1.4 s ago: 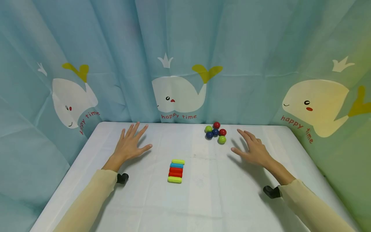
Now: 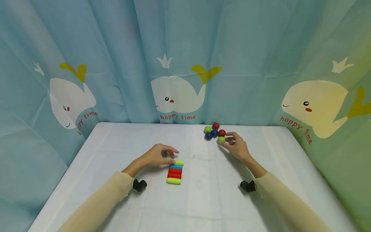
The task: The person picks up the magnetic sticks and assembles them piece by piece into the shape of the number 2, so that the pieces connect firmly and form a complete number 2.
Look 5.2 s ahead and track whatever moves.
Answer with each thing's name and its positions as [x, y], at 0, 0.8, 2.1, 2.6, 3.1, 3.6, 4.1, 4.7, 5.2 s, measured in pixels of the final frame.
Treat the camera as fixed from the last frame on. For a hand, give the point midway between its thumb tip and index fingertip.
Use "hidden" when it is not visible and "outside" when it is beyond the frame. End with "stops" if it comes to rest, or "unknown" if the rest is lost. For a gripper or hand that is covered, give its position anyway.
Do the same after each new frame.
yellow-green magnetic stick: [178, 163] [178, 163] [177, 159] [178, 155] [182, 150] [190, 146] [197, 145] [200, 146] [200, 147]
green magnetic ball: [221, 140] [221, 140] [221, 142] [220, 144] [216, 147] [213, 147] [210, 147] stops
left hand: [184, 158] [184, 161] [184, 160] [184, 156] [189, 150] [196, 146] [204, 146] [207, 147] [207, 147]
right hand: [230, 139] [229, 140] [228, 141] [227, 143] [224, 146] [221, 147] [218, 147] stops

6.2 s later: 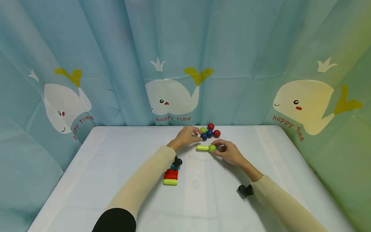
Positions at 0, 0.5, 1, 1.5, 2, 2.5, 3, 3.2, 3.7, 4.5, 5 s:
yellow-green magnetic stick: [202, 148] [203, 148] [203, 148] [203, 148] [201, 148] [198, 147] [197, 147] [196, 147] [187, 143] [187, 138] [188, 138]
green magnetic ball: [212, 148] [213, 149] [213, 149] [213, 149] [211, 148] [208, 147] [206, 147] [205, 146] [196, 143] [195, 138] [196, 138]
dark blue magnetic ball: [203, 137] [204, 136] [202, 136] [191, 139] [185, 145] [187, 147] [187, 147] [187, 147] [178, 143] [177, 138] [178, 137]
left hand: [210, 137] [213, 137] [210, 137] [199, 140] [192, 146] [194, 147] [194, 147] [194, 146] [185, 142] [185, 137] [185, 137]
right hand: [219, 149] [220, 149] [220, 149] [220, 149] [218, 149] [215, 147] [213, 146] [213, 146] [204, 143] [203, 138] [203, 137]

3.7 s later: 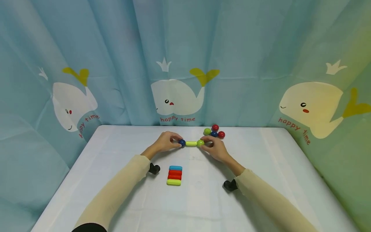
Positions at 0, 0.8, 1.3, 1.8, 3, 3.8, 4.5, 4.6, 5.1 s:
right hand: [208, 143] [207, 139] [208, 138] [208, 139] [203, 142] [183, 166] stops

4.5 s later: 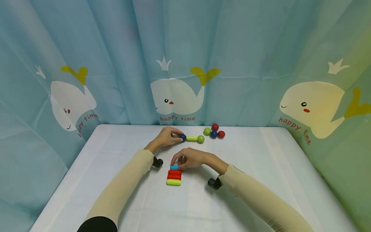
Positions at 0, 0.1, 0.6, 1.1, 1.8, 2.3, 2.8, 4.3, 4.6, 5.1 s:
light blue magnetic stick: [175, 168] [175, 167] [176, 168] [185, 160] [205, 150] [207, 145] [205, 144] [202, 146] stops
right hand: [183, 168] [183, 168] [184, 168] [192, 160] [212, 149] [214, 145] [212, 144] stops

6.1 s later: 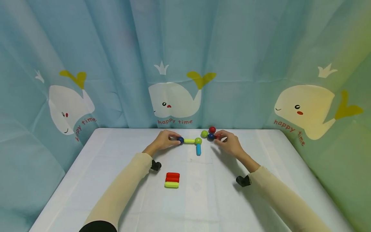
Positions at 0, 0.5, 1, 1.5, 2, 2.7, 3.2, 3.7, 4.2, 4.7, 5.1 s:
red magnetic ball: [219, 137] [219, 137] [218, 138] [217, 139] [218, 143] [211, 151] [203, 158] stops
left hand: [188, 140] [188, 140] [187, 140] [187, 140] [188, 140] [188, 140] [188, 140] [187, 140] [200, 137] [208, 148] [208, 150]
right hand: [222, 139] [226, 132] [226, 136] [225, 138] [225, 144] [220, 152] [211, 158] stops

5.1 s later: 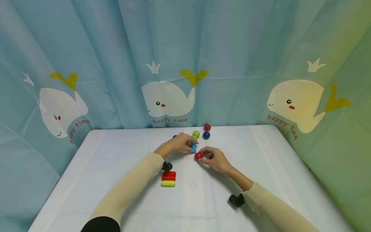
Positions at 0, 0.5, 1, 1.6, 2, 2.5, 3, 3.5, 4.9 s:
left hand: [203, 148] [203, 149] [204, 148] [203, 148] [203, 148] [203, 148] [203, 148] [203, 148] [198, 140]

